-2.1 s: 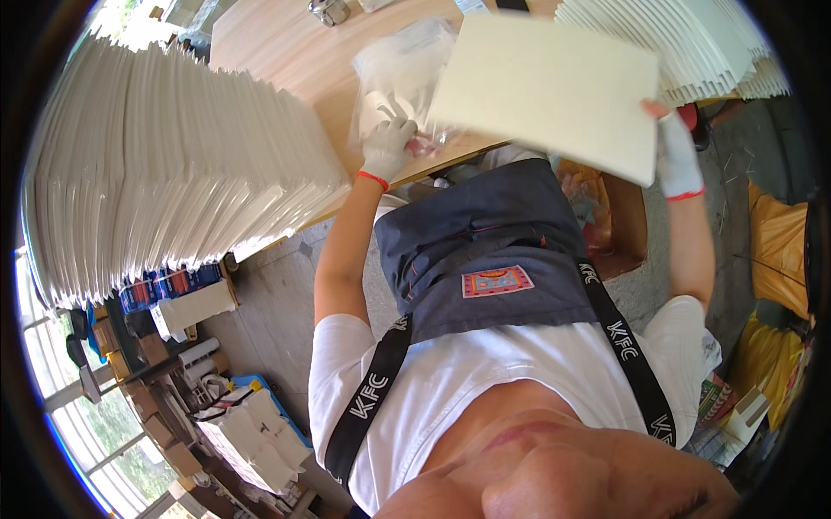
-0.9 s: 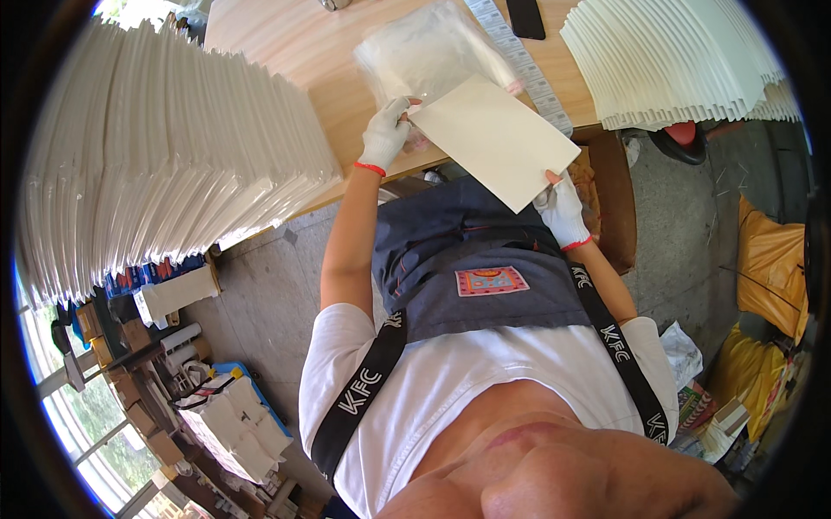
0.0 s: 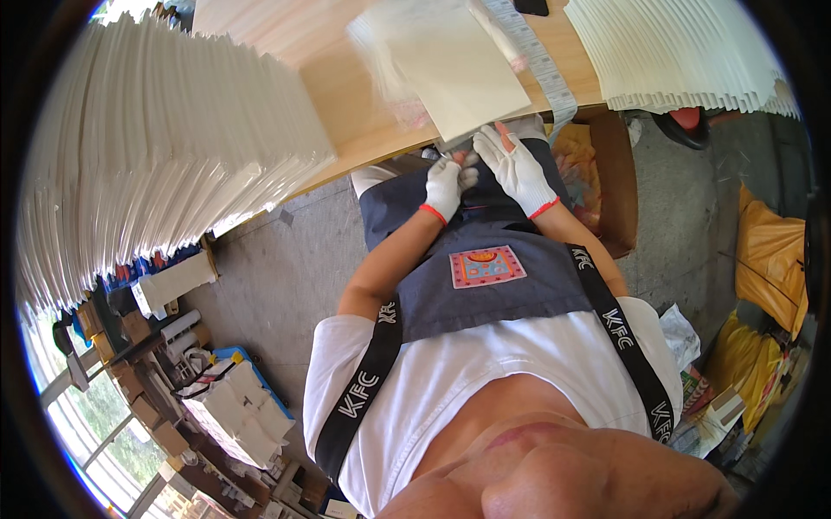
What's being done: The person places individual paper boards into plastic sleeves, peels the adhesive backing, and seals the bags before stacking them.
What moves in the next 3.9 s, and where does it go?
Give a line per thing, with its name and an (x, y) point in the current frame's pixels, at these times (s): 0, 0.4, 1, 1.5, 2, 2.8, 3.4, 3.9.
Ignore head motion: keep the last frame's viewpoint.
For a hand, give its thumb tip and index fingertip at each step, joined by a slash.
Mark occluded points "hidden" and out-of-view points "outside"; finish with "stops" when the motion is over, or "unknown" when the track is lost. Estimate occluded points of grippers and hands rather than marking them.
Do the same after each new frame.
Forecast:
cream paper board: (457, 67) (450, 74) (442, 80) (445, 80) (434, 100) (433, 98) (434, 102) (434, 73)
clear plastic sleeve: (454, 67) (449, 77) (441, 83) (445, 82) (434, 100) (433, 98) (434, 102) (434, 73)
long strip of barcode labels: (541, 60) (541, 60) (541, 60) (541, 60) (541, 60) (549, 61) (520, 30) (520, 30)
small barcode sticker: hidden hidden hidden hidden hidden (569, 156) (433, 50) hidden
left hand: (458, 157)/(464, 154) (434, 154)/(438, 157) (423, 166)/(429, 169) (426, 161)/(425, 157) (404, 159)/(402, 150) (552, 146)/(554, 147) (436, 167)/(441, 160) (406, 118)/(404, 104)
right hand: (506, 140)/(492, 132) (462, 149)/(457, 149) (578, 139)/(572, 137) (522, 137)/(522, 116) (525, 118)/(532, 117) (588, 162)/(595, 159) (444, 39)/(445, 36) (511, 87)/(503, 84)

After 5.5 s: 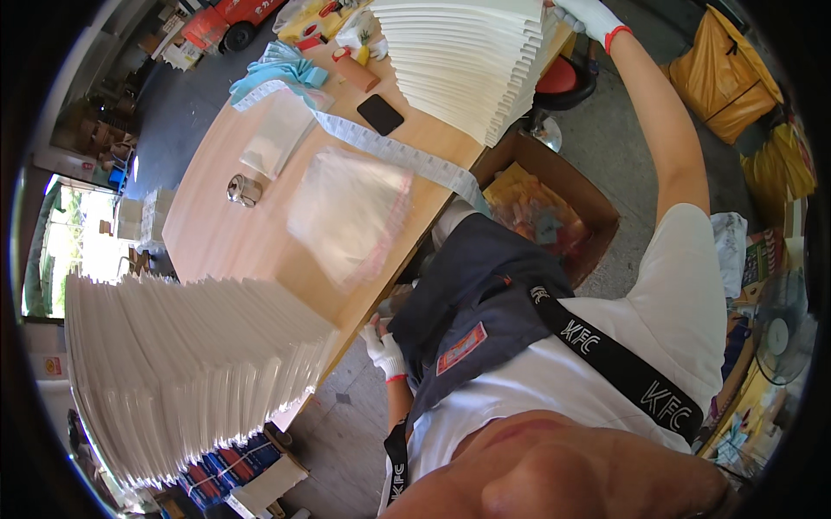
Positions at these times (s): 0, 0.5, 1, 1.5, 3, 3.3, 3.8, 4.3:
cream paper board: hidden hidden (432, 249) (416, 227) (376, 223) (377, 223) (380, 230) (380, 240)
clear plastic sleeve: (351, 214) (351, 214) (342, 204) (335, 208) (375, 227) (377, 227) (381, 233) (380, 240)
left hand: (382, 328)/(376, 318) (374, 254)/(363, 246) (358, 262)/(356, 253) (346, 267)/(344, 257) (401, 292)/(407, 289) (398, 296)/(406, 291) (391, 309)/(385, 304) (393, 300)/(392, 305)
right hand: outside/(546, 10) outside (465, 199)/(450, 196) (467, 217)/(460, 211) (412, 284)/(412, 281) (407, 293)/(405, 285) (572, 223)/(574, 213) (437, 231)/(438, 220)

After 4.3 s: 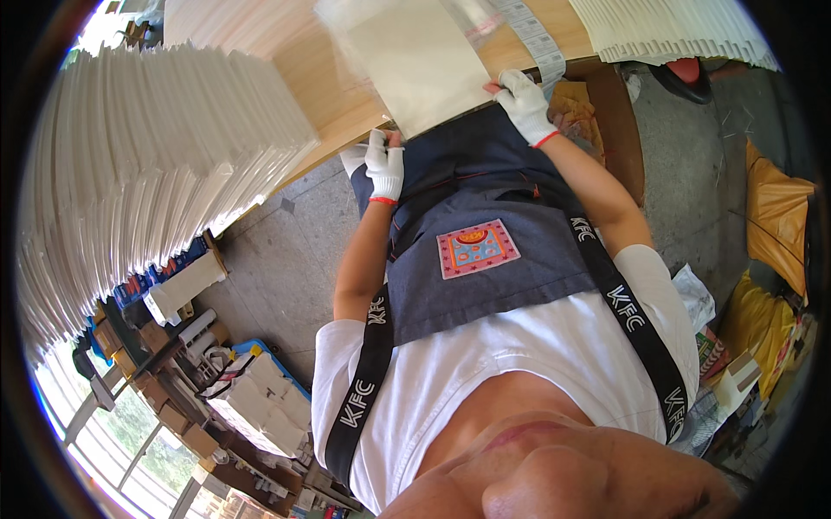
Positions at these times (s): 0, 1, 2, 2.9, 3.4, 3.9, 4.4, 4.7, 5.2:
long strip of barcode labels: (535, 36) (530, 6) stops
small barcode sticker: hidden (562, 106) (414, 22) hidden hidden hidden hidden hidden hidden
left hand: (397, 135)/(392, 140) (546, 92)/(548, 94) (405, 144)/(404, 147) (388, 124)/(380, 99) unknown
right hand: (490, 92)/(499, 82) (581, 112)/(587, 110) outside (502, 64)/(490, 68) unknown

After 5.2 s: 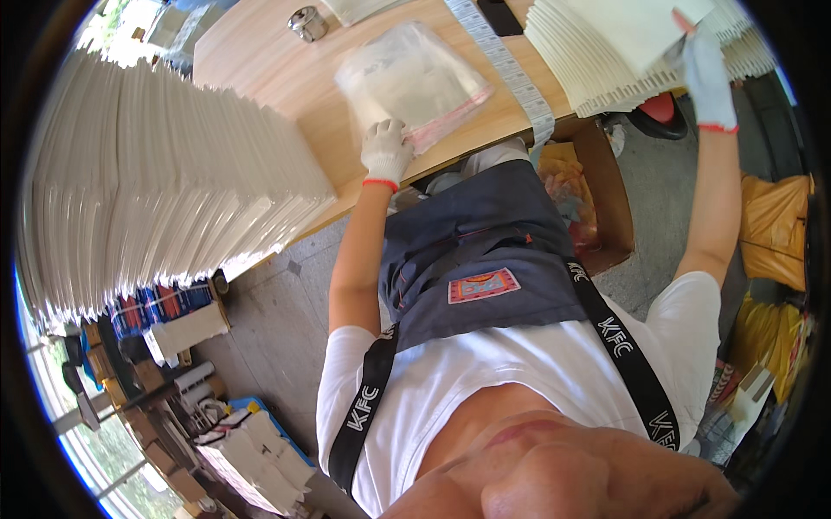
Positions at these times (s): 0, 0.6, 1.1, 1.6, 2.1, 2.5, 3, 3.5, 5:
cream paper board: (643, 23) (465, 144) (467, 141) (427, 107) (416, 112) (414, 120) (414, 122) (408, 134) (412, 140)
clear plastic sleeve: (412, 88) (407, 80) (408, 98) (426, 108) (416, 115) (415, 122) (414, 124) (408, 134) (412, 139)
left hand: (405, 139)/(401, 128) (374, 137)/(378, 126) (411, 143)/(401, 132) (445, 185)/(452, 184) (419, 190)/(426, 191) (411, 198)/(418, 199) (415, 199)/(416, 194) (394, 193)/(394, 189) (402, 207)/(403, 206)
right hand: (671, 15)/(654, 10) (514, 158)/(508, 153) (518, 158)/(511, 155) (487, 158)/(473, 152) (435, 187)/(433, 182) (493, 158)/(491, 157) (524, 165)/(521, 145) (472, 142)/(478, 135) (465, 123)/(462, 121)

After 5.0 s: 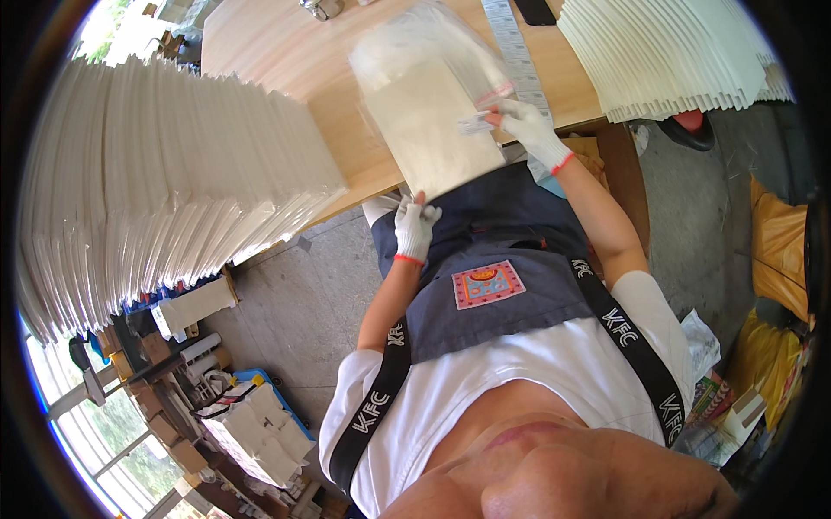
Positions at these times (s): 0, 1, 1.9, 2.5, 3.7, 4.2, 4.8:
cream paper board: (432, 127) (436, 101) hidden hidden hidden hidden hidden
cream paper board: hidden hidden hidden (686, 1) (479, 160) (493, 139) (470, 124)
clear plastic sleeve: (432, 127) (436, 101) hidden hidden hidden hidden hidden
clear plastic sleeve: hidden hidden (447, 84) (447, 84) (430, 66) (422, 80) (456, 117)
left hand: (418, 198)/(419, 198) (411, 220)/(395, 205) (91, 292)/(85, 279) (369, 232)/(368, 222) (397, 121)/(400, 110) (418, 140)/(415, 119) (466, 189)/(473, 184)
right hand: (491, 118)/(488, 115) (520, 127)/(505, 111) unknown

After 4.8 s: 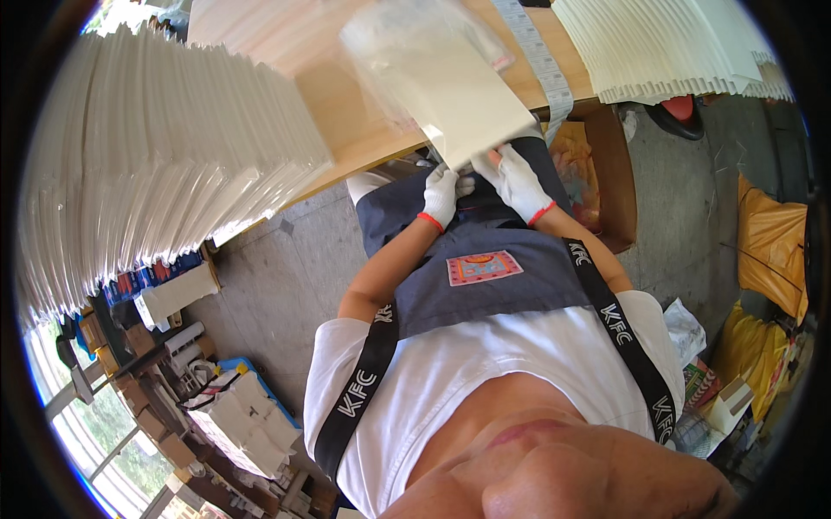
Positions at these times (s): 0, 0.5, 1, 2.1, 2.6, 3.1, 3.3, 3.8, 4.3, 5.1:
cream paper board: (461, 97) (418, 84) (418, 93) (418, 107) (416, 108) (416, 108) (413, 106) (422, 142) (412, 120) hidden
clear plastic sleeve: (448, 88) (418, 89) (417, 96) (418, 107) (416, 108) (416, 108) (413, 106) (422, 142) (412, 120) hidden
long strip of barcode labels: (541, 58) (541, 58) (541, 58) (541, 58) (541, 58) (537, 78) (509, 50) stops
small barcode sticker: hidden hidden hidden hidden hidden (560, 144) (488, 116) (413, 89) (406, 71) hidden
left hand: (454, 165)/(462, 160) (423, 162)/(430, 163) (415, 172)/(422, 173) (391, 163)/(392, 160) (510, 144)/(511, 141) (523, 164)/(526, 166) (434, 169)/(438, 164) (412, 208)/(415, 204) (398, 171)/(400, 164) unknown
right hand: (499, 148)/(490, 139) (448, 159)/(449, 156) (527, 133)/(523, 134) (502, 101)/(509, 94) (568, 148)/(569, 143) (560, 138)/(567, 130) (508, 115)/(507, 109) (422, 76)/(423, 72) (496, 141)/(488, 135) unknown

